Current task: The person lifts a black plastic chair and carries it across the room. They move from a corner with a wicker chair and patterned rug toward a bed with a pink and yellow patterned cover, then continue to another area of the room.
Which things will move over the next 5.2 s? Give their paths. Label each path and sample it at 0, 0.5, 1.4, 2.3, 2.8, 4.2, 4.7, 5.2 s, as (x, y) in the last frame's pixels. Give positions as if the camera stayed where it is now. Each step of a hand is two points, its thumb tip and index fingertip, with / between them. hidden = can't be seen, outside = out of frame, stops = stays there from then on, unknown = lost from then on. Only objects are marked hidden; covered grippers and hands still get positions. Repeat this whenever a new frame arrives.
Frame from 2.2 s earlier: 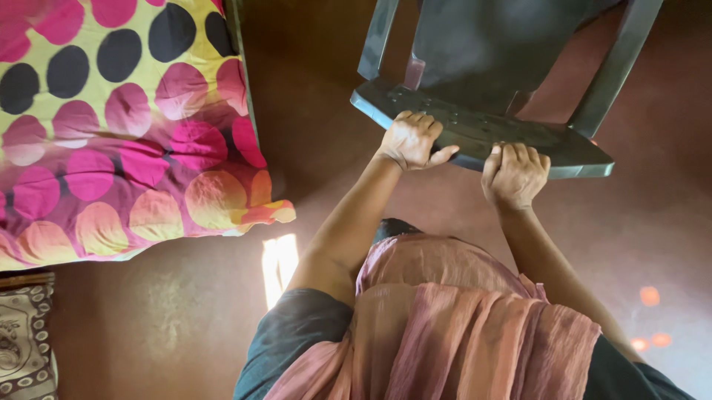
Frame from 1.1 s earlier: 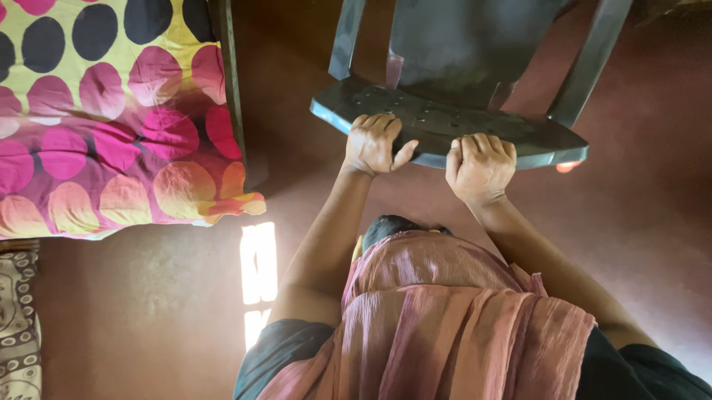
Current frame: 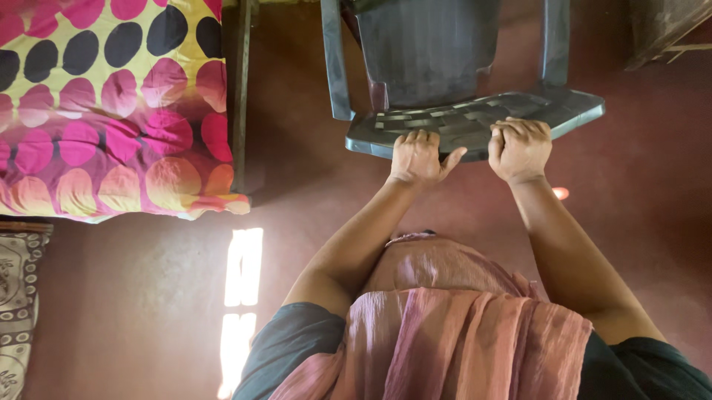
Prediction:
black plastic chair: (439, 80) (446, 61) outside outside outside outside outside outside
left hand: (463, 152)/(432, 145) (461, 145)/(430, 137) (387, 72)/(374, 51) (376, 51)/(362, 36) (432, 42)/(409, 33) (489, 36)/(459, 40) (461, 36)/(435, 38) (438, 7)/(413, 9)
right hand: (498, 129)/(496, 132) (497, 124)/(496, 127) (419, 70)/(424, 69) (408, 41)/(412, 47) (469, 18)/(473, 24) (530, 15)/(529, 20) (501, 25)/(500, 27) (477, 2)/(480, 7)

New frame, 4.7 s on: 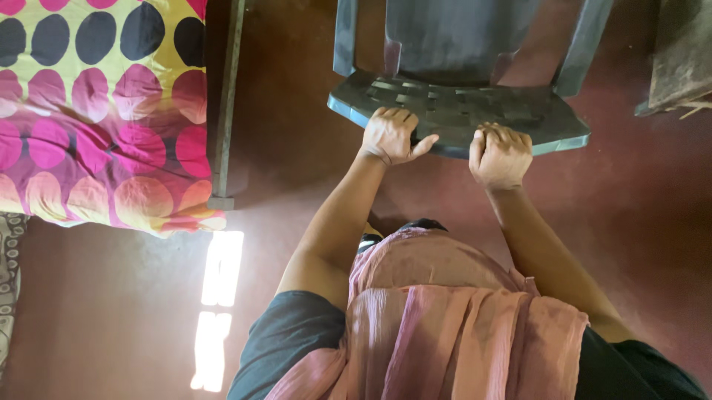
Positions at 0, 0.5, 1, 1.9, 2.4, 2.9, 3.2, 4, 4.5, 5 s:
black plastic chair: (458, 69) (441, 45) (435, 2) outside outside outside outside outside outside outside
left hand: (436, 137)/(410, 129) (415, 101)/(390, 93) (426, 59)/(400, 51) (451, 37)/(425, 40) (453, 48)/(427, 47) (458, 72)/(434, 70) (468, 65)/(442, 62) outside outside outside
right hand: (481, 131)/(481, 131) (459, 100)/(462, 103) (476, 60)/(476, 70) (507, 26)/(508, 41) (506, 39)/(505, 41) (509, 64)/(509, 67) (520, 61)/(518, 64) (497, 6)/(498, 15) outside outside

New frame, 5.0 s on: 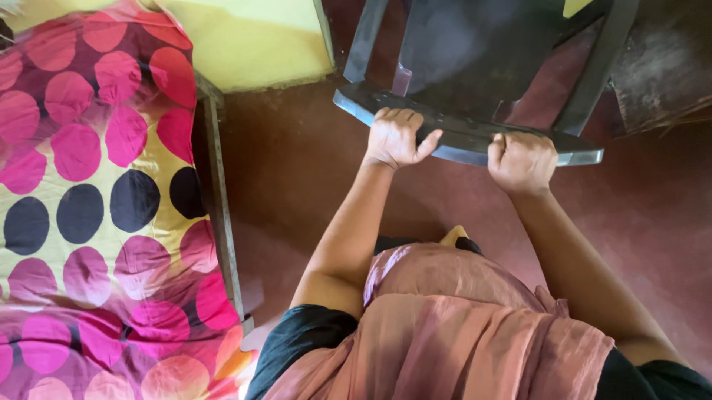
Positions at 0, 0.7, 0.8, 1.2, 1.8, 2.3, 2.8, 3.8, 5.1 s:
black plastic chair: (476, 80) (490, 57) (497, 54) (532, 45) (562, 47) (560, 9) outside outside outside
left hand: (439, 130)/(415, 129) (471, 117)/(444, 121) (494, 113)/(466, 119) (535, 111)/(505, 119) (541, 125)/(515, 127) (516, 88)/(487, 90) (466, 49)/(443, 46) (456, 33)/(440, 24) outside
right hand: (500, 135)/(503, 146) (529, 101)/(538, 114) (550, 94)/(556, 106) (593, 90)/(587, 97) (602, 106)/(596, 110) (579, 87)/(574, 86) (528, 55)/(528, 58) (520, 30)/(523, 42) outside

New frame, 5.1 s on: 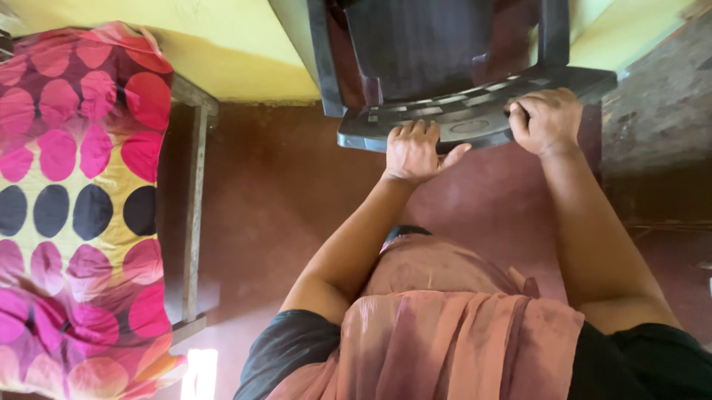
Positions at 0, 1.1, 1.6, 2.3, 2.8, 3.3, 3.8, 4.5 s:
black plastic chair: (439, 72) (433, 35) (416, 9) (382, 17) (379, 8) outside outside outside
left hand: (468, 146)/(431, 136) (435, 121)/(407, 103) (382, 84)/(365, 60) (359, 92)/(342, 78) (351, 75)/(337, 59) (402, 46)/(380, 27) (479, 16)/(452, 8) outside
right hand: (515, 104)/(515, 114) (497, 98)/(490, 105) (438, 78)/(438, 79) (412, 90)/(413, 96) (403, 70)/(409, 76) (464, 11)/(468, 22) outside outside

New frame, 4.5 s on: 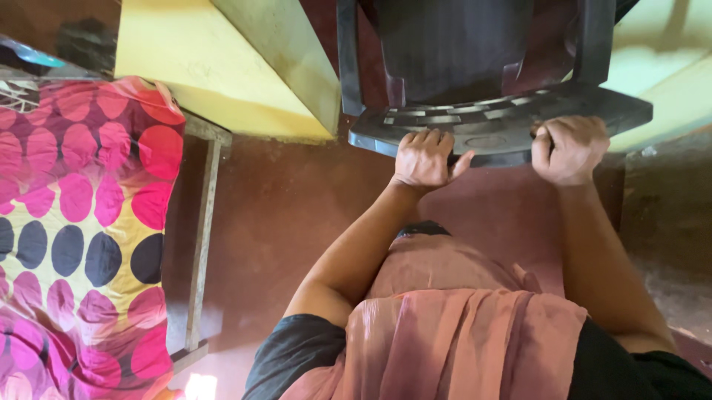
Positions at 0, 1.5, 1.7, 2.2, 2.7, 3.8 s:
black plastic chair: (469, 78) (438, 10) (431, 9) outside outside outside
left hand: (472, 153)/(446, 148) (405, 62)/(390, 53) (406, 64)/(391, 57) (405, 66)/(389, 61) (441, 57)/(422, 45) outside/(509, 1)
right hand: (546, 128)/(542, 135) (477, 80)/(477, 90) (482, 83)/(478, 88) (479, 79)/(476, 89) (514, 39)/(513, 55) outside

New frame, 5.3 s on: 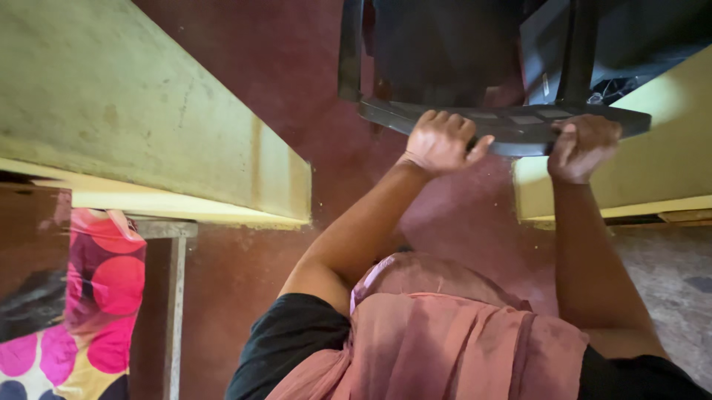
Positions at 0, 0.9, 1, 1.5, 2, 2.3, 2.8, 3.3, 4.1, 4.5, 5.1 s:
black plastic chair: (465, 76) (414, 84) (411, 88) (413, 80) (425, 46) (445, 32) (471, 19) outside outside outside outside
left hand: (488, 137)/(461, 138) (409, 147)/(396, 128) (409, 154)/(395, 135) (423, 153)/(409, 132) (467, 111)/(449, 94) (495, 93)/(474, 80) (500, 88)/(482, 75) (511, 62)/(492, 57) outside outside outside
right hand: (576, 127)/(561, 130) (486, 140)/(484, 145) (485, 145)/(480, 146) (498, 126)/(495, 132) (539, 64)/(531, 71) (561, 38)/(554, 49) (574, 34)/(560, 50) (587, 17)/(570, 32) outside/(550, 1) outside outside/(471, 0)

